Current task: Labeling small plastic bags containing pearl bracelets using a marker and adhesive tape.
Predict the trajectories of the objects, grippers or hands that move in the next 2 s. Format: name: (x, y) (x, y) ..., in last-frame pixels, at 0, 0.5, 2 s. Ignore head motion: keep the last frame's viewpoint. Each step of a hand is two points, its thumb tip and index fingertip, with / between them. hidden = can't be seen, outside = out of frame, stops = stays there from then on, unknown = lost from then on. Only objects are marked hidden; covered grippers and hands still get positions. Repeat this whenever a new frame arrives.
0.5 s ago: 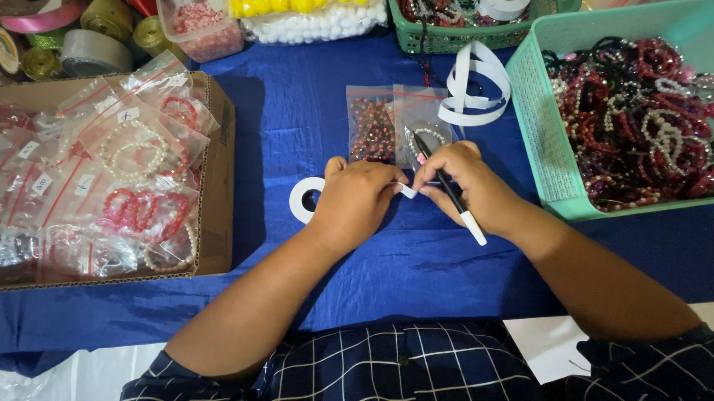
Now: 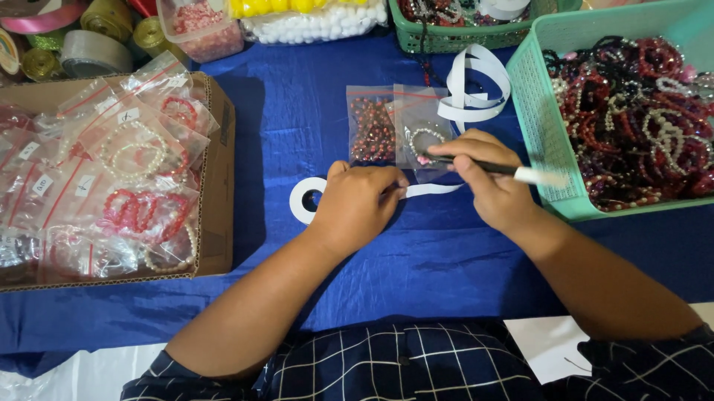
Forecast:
black marker with white cap: (496, 168) (485, 171) (407, 235)
left hand: (401, 192)/(402, 189) (400, 195)/(395, 196) (385, 181)/(394, 179)
right hand: (451, 162)/(434, 150) (438, 190)/(439, 186) (431, 209)/(429, 196)

